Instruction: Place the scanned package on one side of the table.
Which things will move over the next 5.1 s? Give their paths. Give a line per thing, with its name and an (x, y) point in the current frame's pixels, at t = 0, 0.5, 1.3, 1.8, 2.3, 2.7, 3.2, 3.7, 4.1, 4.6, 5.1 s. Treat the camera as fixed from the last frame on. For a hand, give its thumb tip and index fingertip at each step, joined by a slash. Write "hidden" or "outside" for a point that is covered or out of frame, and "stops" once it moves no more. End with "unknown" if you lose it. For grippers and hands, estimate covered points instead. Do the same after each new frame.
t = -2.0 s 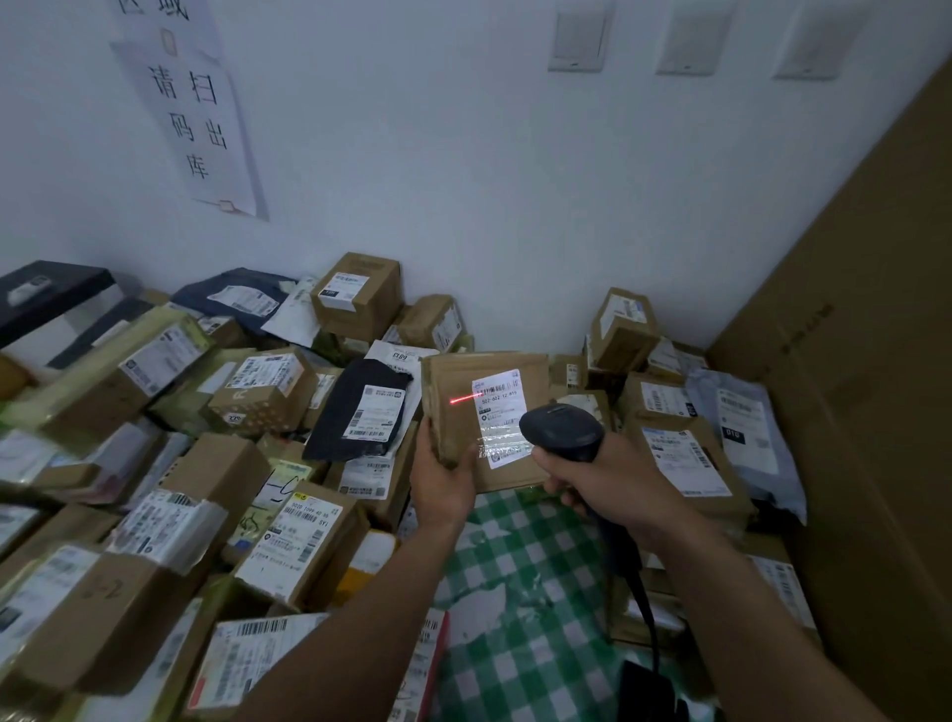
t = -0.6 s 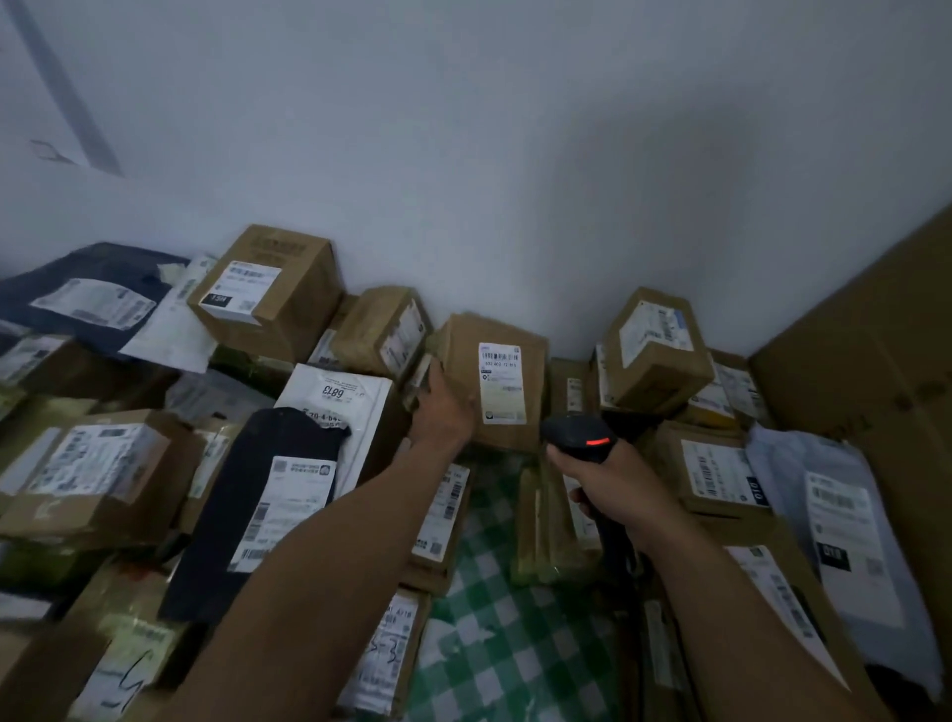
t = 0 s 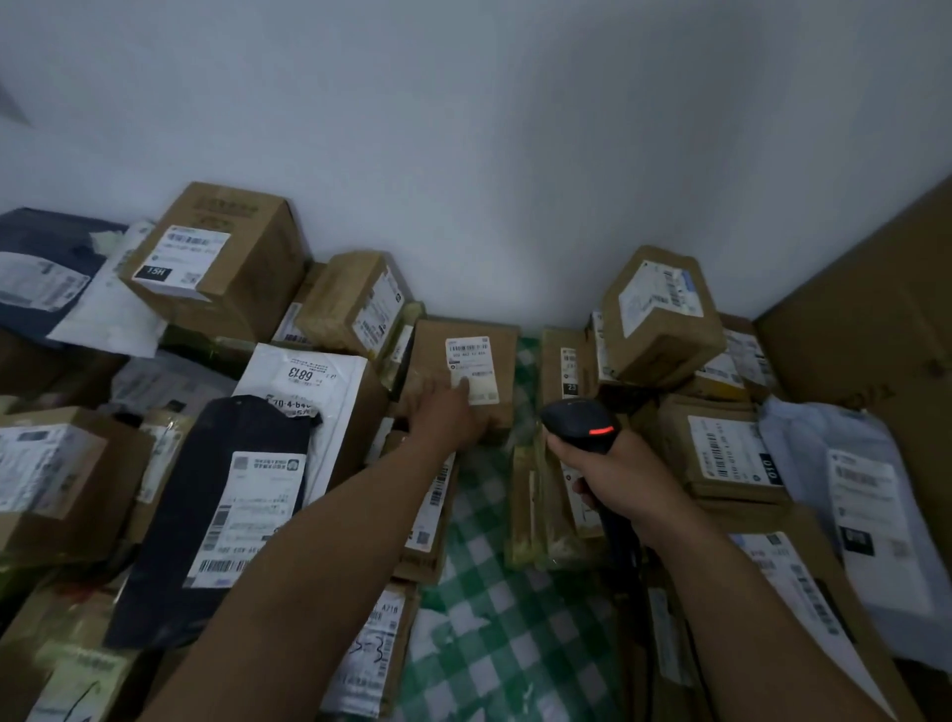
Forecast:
black handheld barcode scanner: (588, 442) (642, 464) (781, 672) outside outside outside (628, 706) (610, 612) (589, 441) (575, 417) (615, 410)
flat square cardboard box: (461, 372) (470, 401) stops
small box wrapped in shiny yellowish tape: (573, 499) (573, 499) (574, 558) (539, 602) (478, 527) (469, 495) (465, 492) (459, 473) (463, 360) (450, 356) (433, 321)
left hand: (488, 413)/(462, 375) (559, 455)/(533, 442) (573, 639)/(512, 545) (536, 689)/(448, 572) (487, 600)/(419, 508) (476, 572)/(409, 488) (465, 563)/(406, 482) (459, 530)/(404, 457) (451, 380)/(427, 334) (489, 395)/(468, 354) (487, 369)/(450, 314)
right hand: (546, 437)/(553, 441) (598, 451)/(603, 445) (709, 645)/(745, 602) outside/(666, 710) outside outside outside/(542, 661) (546, 621)/(538, 598) (540, 440)/(542, 444) (534, 420)/(539, 429) (575, 403)/(575, 419)

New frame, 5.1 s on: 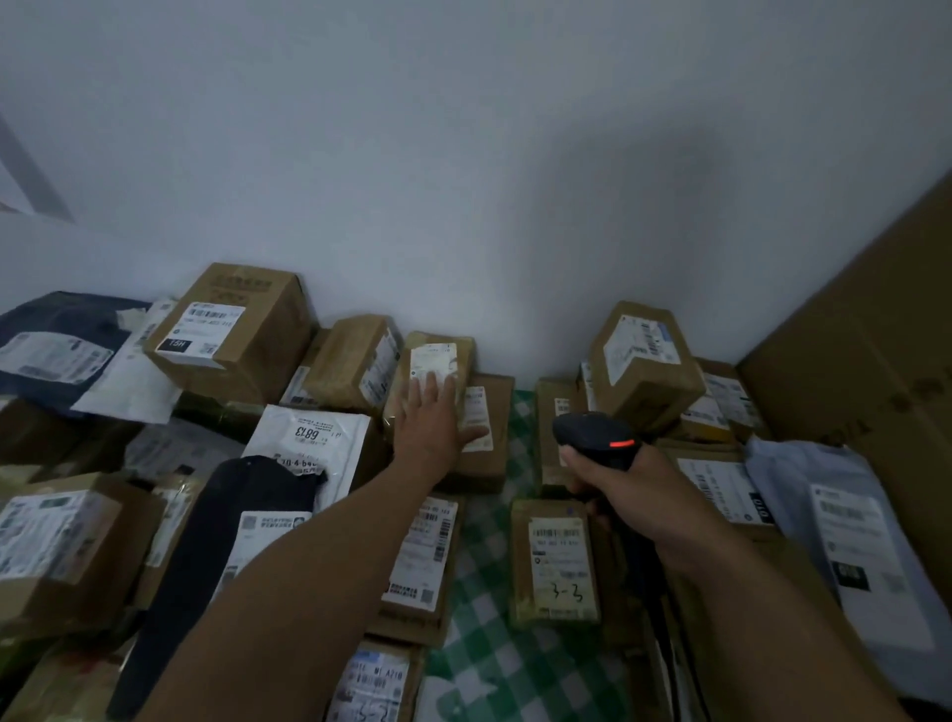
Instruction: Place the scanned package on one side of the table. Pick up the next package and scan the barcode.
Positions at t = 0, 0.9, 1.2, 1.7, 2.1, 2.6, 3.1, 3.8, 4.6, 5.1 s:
black handheld barcode scanner: (602, 454) (775, 468) (757, 486) (547, 665) outside outside outside (595, 406) (571, 417) (607, 411)
narrow cardboard box with blue-marked label: (644, 366) (638, 363) (579, 368) (381, 520) (367, 487) (411, 492) (419, 478) (481, 375) (488, 383) (491, 360)
left hand: (483, 421)/(447, 371) (626, 380)/(620, 365) (567, 434)/(563, 388) (358, 691)/(298, 598) (293, 605)/(266, 517) (338, 572)/(347, 493) (359, 548)/(357, 476) (463, 407)/(451, 396) (497, 413)/(493, 385) (512, 403)/(494, 361)
right hand: (564, 449)/(566, 465) (724, 444)/(712, 455) (703, 449)/(723, 458) (462, 648)/(487, 613) outside outside outside/(470, 664) (538, 423)/(564, 392) (536, 422)/(555, 400) (565, 410)/(583, 397)

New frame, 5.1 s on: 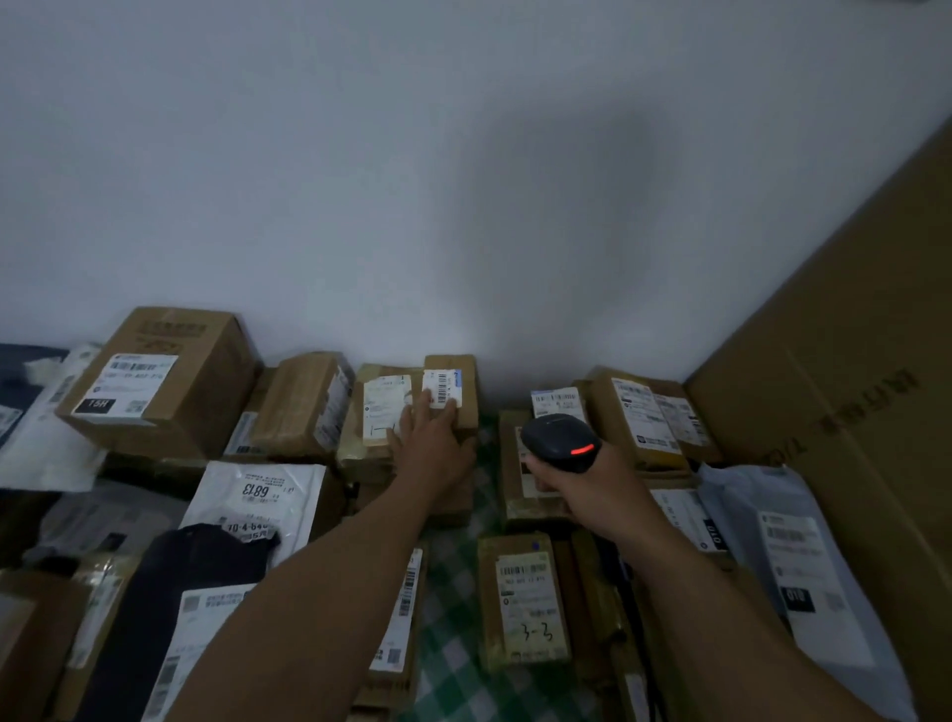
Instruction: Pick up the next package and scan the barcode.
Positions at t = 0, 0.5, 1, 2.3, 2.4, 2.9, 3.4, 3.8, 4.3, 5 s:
black handheld barcode scanner: (567, 453) (651, 461) (657, 466) outside outside outside outside outside (549, 665) (647, 710)
small printed carton with full-face label: (559, 406) (560, 423) (544, 414) (392, 705) (386, 698) outside (363, 719) (388, 612) (371, 517) (372, 537)
left hand: (473, 440)/(452, 396) (584, 449)/(570, 437) (559, 459)/(547, 433) outside outside outside outside (424, 647)/(361, 599) (398, 559)/(358, 521) (526, 626)/(490, 611)
right hand: (525, 455)/(543, 438) (609, 451)/(611, 457) (609, 451)/(618, 443) outside outside outside outside outside (503, 677)/(500, 655) (598, 708)/(595, 694)

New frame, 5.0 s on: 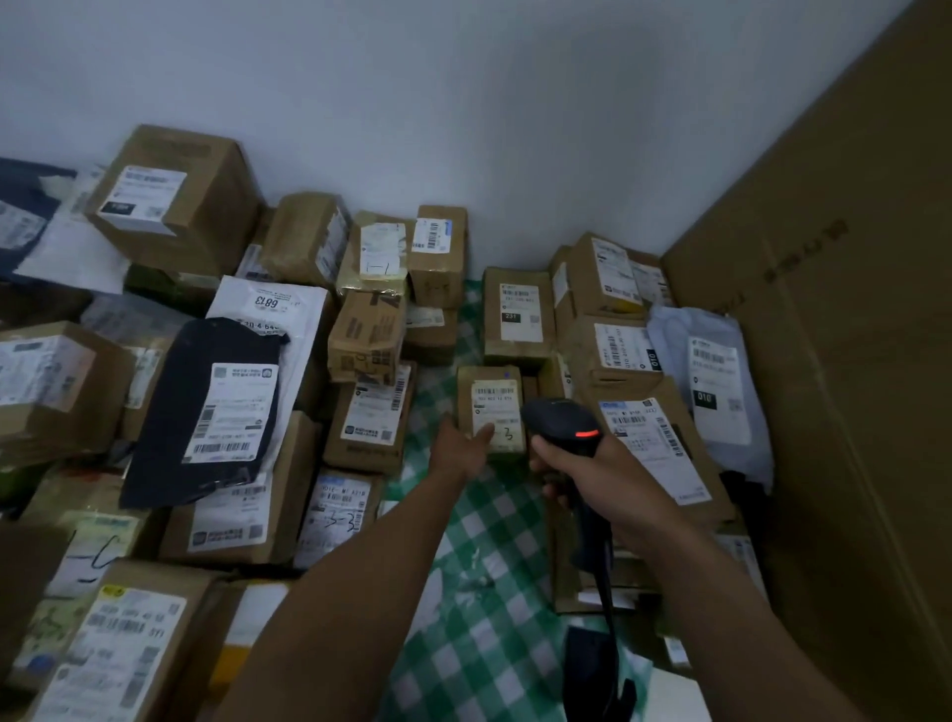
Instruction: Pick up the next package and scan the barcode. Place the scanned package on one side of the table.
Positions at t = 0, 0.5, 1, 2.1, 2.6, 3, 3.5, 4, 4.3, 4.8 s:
black handheld barcode scanner: (568, 442) (569, 472) (549, 510) (533, 546) (502, 513) (517, 497) (580, 433) (594, 361) (599, 360) (615, 367)
yellow-taped box marked 3-3: (491, 409) (481, 441) (450, 476) (436, 458) (377, 418) (359, 417) (352, 421) stops
flat cardboard box labelled 231: (519, 316) (519, 316) (519, 316) (519, 316) (519, 316) (519, 316) (519, 316) (522, 308) (519, 311) (503, 280)
left hand: (491, 427)/(464, 420) (472, 473)/(463, 454) (469, 515)/(424, 470) (447, 497)/(404, 456) (388, 442)/(329, 400) (408, 470)/(358, 424) (471, 414)/(457, 377) (521, 338)/(510, 329) (509, 340)/(490, 333) (485, 325)/(445, 297)
right hand: (532, 438)/(533, 436) (529, 465)/(538, 455) (507, 520)/(512, 479) (487, 556)/(488, 529) (457, 526)/(456, 492) (477, 509)/(475, 480) (539, 427)/(535, 424) (563, 356)/(559, 358) (571, 353)/(568, 354) (579, 356)/(578, 352)

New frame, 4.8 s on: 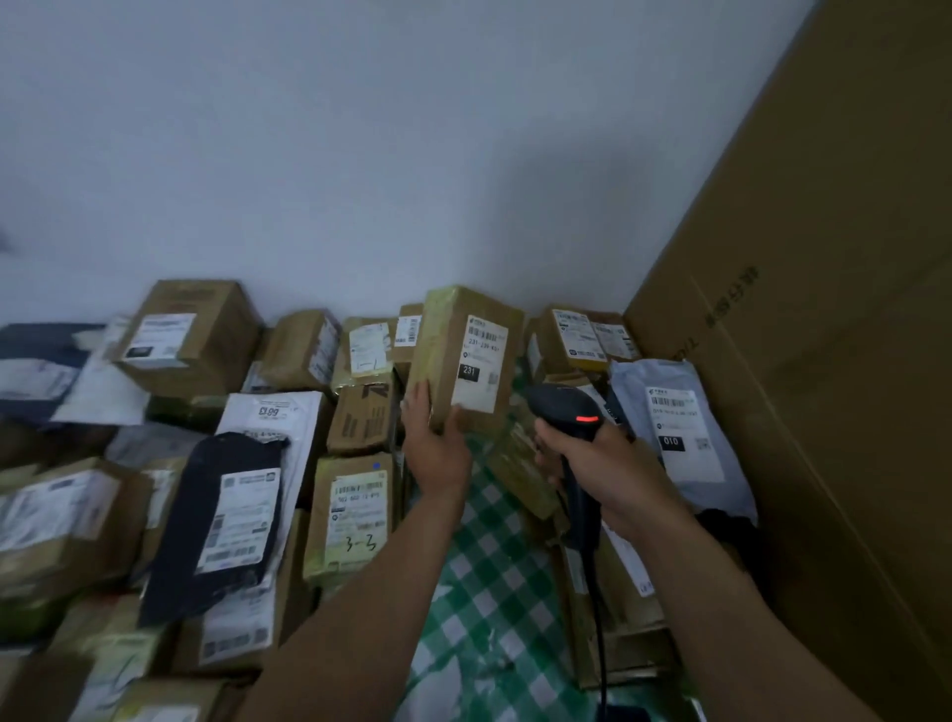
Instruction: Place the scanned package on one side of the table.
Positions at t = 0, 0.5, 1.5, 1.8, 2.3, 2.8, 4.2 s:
black handheld barcode scanner: (568, 427) (586, 462) (557, 562) (566, 584) (573, 593) (556, 705) (530, 575)
flat cardboard box labelled 231: (469, 362) (447, 383) (457, 482) (458, 502) (468, 524) outside outside
left hand: (458, 404)/(420, 384) (440, 449)/(403, 421) (463, 539)/(419, 509) (465, 557)/(426, 532) (473, 573)/(437, 551) outside (469, 590)/(440, 555)
right hand: (534, 422)/(535, 418) (552, 452)/(559, 442) (499, 568)/(499, 541) (510, 590)/(506, 565) (521, 604)/(515, 577) outside/(503, 698) (496, 587)/(498, 564)

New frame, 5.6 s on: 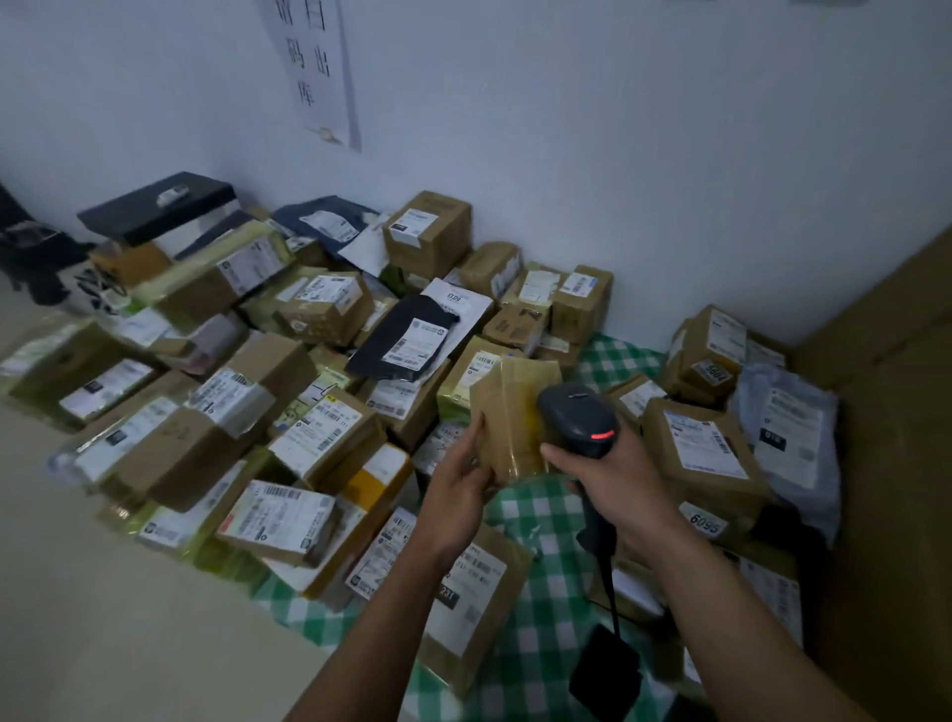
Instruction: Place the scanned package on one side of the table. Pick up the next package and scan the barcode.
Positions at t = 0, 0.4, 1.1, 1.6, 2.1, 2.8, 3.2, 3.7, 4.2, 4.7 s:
black handheld barcode scanner: (582, 433) (602, 429) (610, 442) (611, 461) (607, 463) (500, 501) (501, 520) (609, 501) (769, 499) (745, 459)
yellow-taped box marked 9-3: (516, 417) (522, 427) (529, 429) (538, 429) (536, 433) (424, 538) (414, 532) (385, 540) stops
cardboard box with 6095 sticker: (705, 464) (705, 464) (705, 464) (705, 464) (705, 464) (705, 464) (705, 464) (705, 464) (695, 460) (666, 439)
left hand: (490, 456)/(483, 407) (520, 444)/(510, 431) (529, 450)/(485, 385) (552, 452)/(496, 392) (544, 460)/(494, 398) (403, 526)/(399, 479) (435, 557)/(406, 501) (545, 474)/(535, 442) (712, 444)/(672, 434) (651, 463)/(653, 447)
right hand: (539, 447)/(563, 409) (561, 436)/(587, 401) (567, 439)/(594, 410) (572, 454)/(583, 436) (565, 458)/(578, 438) (463, 509)/(473, 484) (464, 530)/(474, 506) (570, 497)/(587, 480) (722, 487)/(750, 478) (705, 450)/(734, 429)

